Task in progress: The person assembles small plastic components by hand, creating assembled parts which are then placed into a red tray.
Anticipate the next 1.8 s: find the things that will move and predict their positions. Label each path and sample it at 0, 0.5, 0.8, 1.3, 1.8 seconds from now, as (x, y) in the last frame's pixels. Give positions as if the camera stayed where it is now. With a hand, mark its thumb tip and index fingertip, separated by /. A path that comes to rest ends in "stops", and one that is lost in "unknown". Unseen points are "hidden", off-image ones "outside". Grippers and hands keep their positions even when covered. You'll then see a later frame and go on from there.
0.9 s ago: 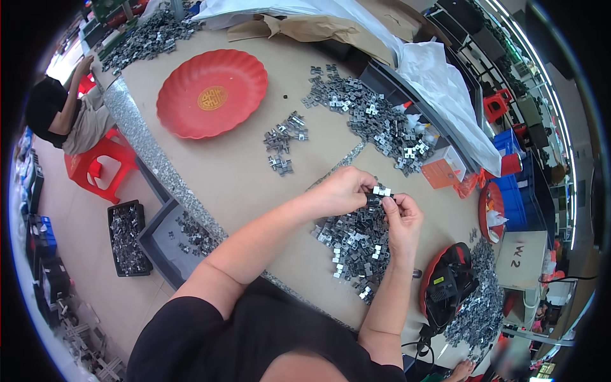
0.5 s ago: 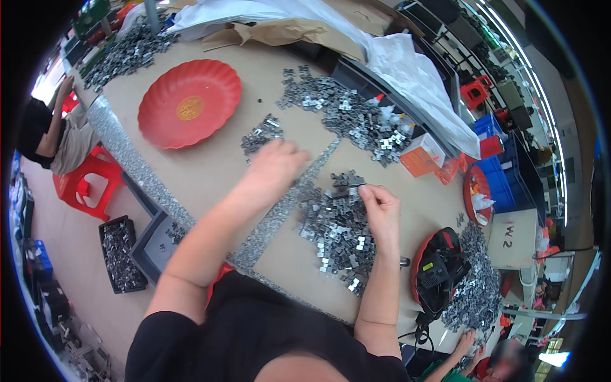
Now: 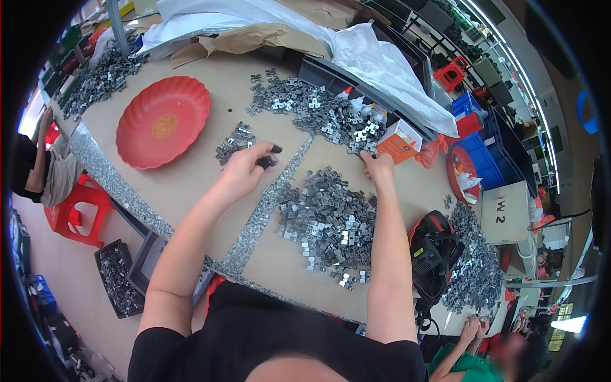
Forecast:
small grey plastic component: (270, 160) (307, 160) (308, 161) (310, 167) (310, 173)
small grey plastic component: (364, 153) (349, 156) (328, 159) (320, 168) (316, 175)
left hand: (267, 170)/(276, 157) (300, 163)/(306, 157) (301, 161)/(304, 159) (301, 162)/(304, 162) (306, 168)/(310, 169)
right hand: (365, 156)/(372, 162) (354, 159)/(361, 146) (335, 159)/(339, 150) (329, 171)/(330, 166) (323, 178)/(322, 174)

